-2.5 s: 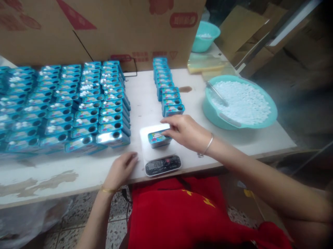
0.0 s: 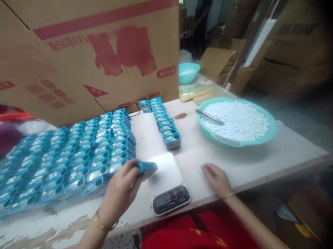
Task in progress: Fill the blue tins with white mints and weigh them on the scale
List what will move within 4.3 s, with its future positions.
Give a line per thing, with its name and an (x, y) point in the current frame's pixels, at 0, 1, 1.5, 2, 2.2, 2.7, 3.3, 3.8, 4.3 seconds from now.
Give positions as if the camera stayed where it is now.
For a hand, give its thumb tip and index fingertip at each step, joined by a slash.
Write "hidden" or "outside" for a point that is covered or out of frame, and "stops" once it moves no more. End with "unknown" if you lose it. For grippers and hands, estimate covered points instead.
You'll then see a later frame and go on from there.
blue mint tin: (146, 168) (150, 172) (150, 172) (150, 172) (150, 172) (150, 172) (150, 172) (151, 171) (156, 177)
handful of white mints: hidden hidden (235, 131) (207, 133) (162, 156) (179, 164) (194, 171) (184, 187) (170, 186)
left hand: (142, 177)/(142, 176) (150, 183)/(150, 186) (144, 185)/(142, 189) (136, 192)/(136, 193) (136, 193)/(137, 194) (135, 196)/(136, 197) (131, 194)/(132, 194) (150, 180)/(147, 172) (152, 182)/(151, 170)
right hand: (204, 168)/(203, 169) (220, 132)/(226, 130) (230, 126)/(230, 126) (203, 131)/(206, 131) (159, 159)/(160, 161) (151, 167)/(148, 170) (188, 168)/(186, 165) (176, 178)/(176, 179) (166, 173)/(165, 178)

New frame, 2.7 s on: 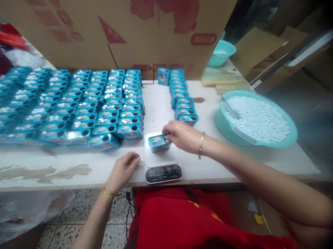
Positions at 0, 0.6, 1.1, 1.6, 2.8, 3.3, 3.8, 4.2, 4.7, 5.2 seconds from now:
blue mint tin: (159, 142) (159, 142) (162, 141) (166, 147) (163, 142) (163, 141) (163, 141) (169, 139) (188, 126) (188, 128)
handful of white mints: (196, 141) (204, 153) (191, 163) (180, 158) (189, 158) (199, 164) (200, 168) (198, 168) (204, 169) (199, 168)
left hand: (140, 159)/(139, 160) (137, 156)/(136, 156) (166, 147)/(165, 139) (165, 150)/(166, 139) (162, 148)/(161, 139) (151, 142)/(149, 130) (151, 144)/(149, 134) (171, 145)/(171, 132) (183, 130)/(183, 119) (143, 136)/(140, 137)
right hand: (166, 136)/(163, 138) (198, 148)/(196, 145) (186, 153)/(184, 155) (179, 146)/(177, 151) (188, 151)/(183, 150) (199, 159)/(194, 156) (198, 157)/(194, 160) (196, 157)/(192, 161) (203, 160)/(199, 161) (197, 157)/(193, 161)

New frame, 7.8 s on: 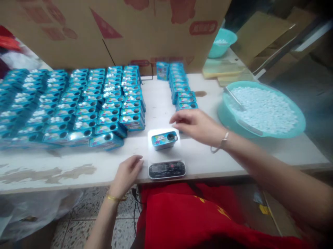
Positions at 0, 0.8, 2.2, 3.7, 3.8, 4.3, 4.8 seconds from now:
blue mint tin: (164, 140) (164, 140) (164, 140) (201, 132) (193, 128) (190, 131) (190, 131)
left hand: (143, 161)/(143, 160) (155, 152)/(151, 135) (129, 152)/(130, 149) (200, 138)/(203, 127) (196, 134)/(198, 122) (133, 123)/(132, 118) (135, 122)/(134, 123)
right hand: (175, 127)/(172, 128) (190, 145)/(192, 147) (258, 121)/(262, 120) (219, 147)/(213, 149) (217, 151)/(213, 152) (186, 152)/(181, 151) (171, 153)/(168, 155)

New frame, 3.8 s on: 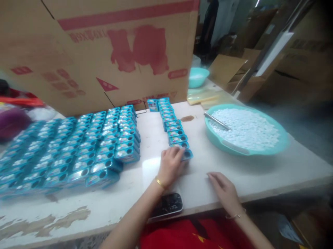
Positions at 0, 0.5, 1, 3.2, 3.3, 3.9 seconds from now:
blue mint tin: (126, 154) (124, 153) (125, 154) (145, 168) (145, 168) (140, 168)
white digital scale: (161, 188) (161, 188) (153, 189) (136, 196) stops
left hand: (185, 161)/(185, 149) (127, 157)/(127, 152) (129, 157)/(128, 157) unknown
right hand: (211, 176)/(208, 177) (180, 181)/(176, 180) (164, 185)/(163, 186) (186, 190)/(189, 191) (187, 188)/(187, 190) (137, 187)/(136, 183)

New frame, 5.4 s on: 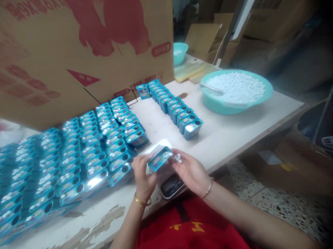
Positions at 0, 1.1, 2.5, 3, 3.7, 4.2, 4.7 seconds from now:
blue mint tin: (160, 159) (156, 154) (153, 156) (154, 138) (143, 92) (143, 97) (143, 97)
blue mint tin: (137, 138) (137, 138) (137, 138) (137, 138) (137, 138) (135, 136) (154, 151)
handful of white mints: (177, 158) (195, 162) hidden (185, 156) hidden hidden hidden
left hand: (155, 165)/(154, 156) (151, 183)/(144, 174) (150, 158)/(150, 154) (155, 138)/(154, 130) (143, 90)/(143, 84) (141, 139)/(139, 137) (157, 152)/(153, 153)
right hand: (177, 152)/(175, 151) (194, 157)/(192, 155) (157, 148)/(151, 143) (180, 147)/(176, 151) unknown

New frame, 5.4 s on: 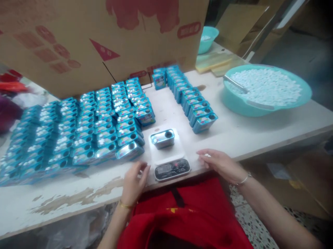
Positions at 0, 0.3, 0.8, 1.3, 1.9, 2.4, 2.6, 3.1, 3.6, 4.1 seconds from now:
blue mint tin: (163, 138) (163, 138) (163, 138) (173, 146) (165, 146) (166, 145) (162, 143) stops
handful of white mints: (208, 156) (194, 141) (173, 128) (175, 159) (180, 159) (185, 158) (185, 159) (199, 158) (181, 130) (190, 148)
left hand: (149, 168)/(147, 168) (147, 171)/(146, 168) (147, 169)/(145, 165) (167, 150)/(166, 143) (166, 159)/(170, 157) (163, 153)/(160, 145) (164, 152)/(155, 138) (145, 170)/(140, 163) (146, 173)/(141, 166) (161, 155)/(150, 140)
right hand: (200, 156)/(198, 155) (185, 143)/(185, 143) (167, 133)/(165, 136) (173, 152)/(173, 152) (175, 152)/(175, 152) (178, 154)/(177, 150) (179, 157)/(177, 152) (193, 152)/(190, 149) (171, 132)/(171, 133) (185, 139)/(183, 141)

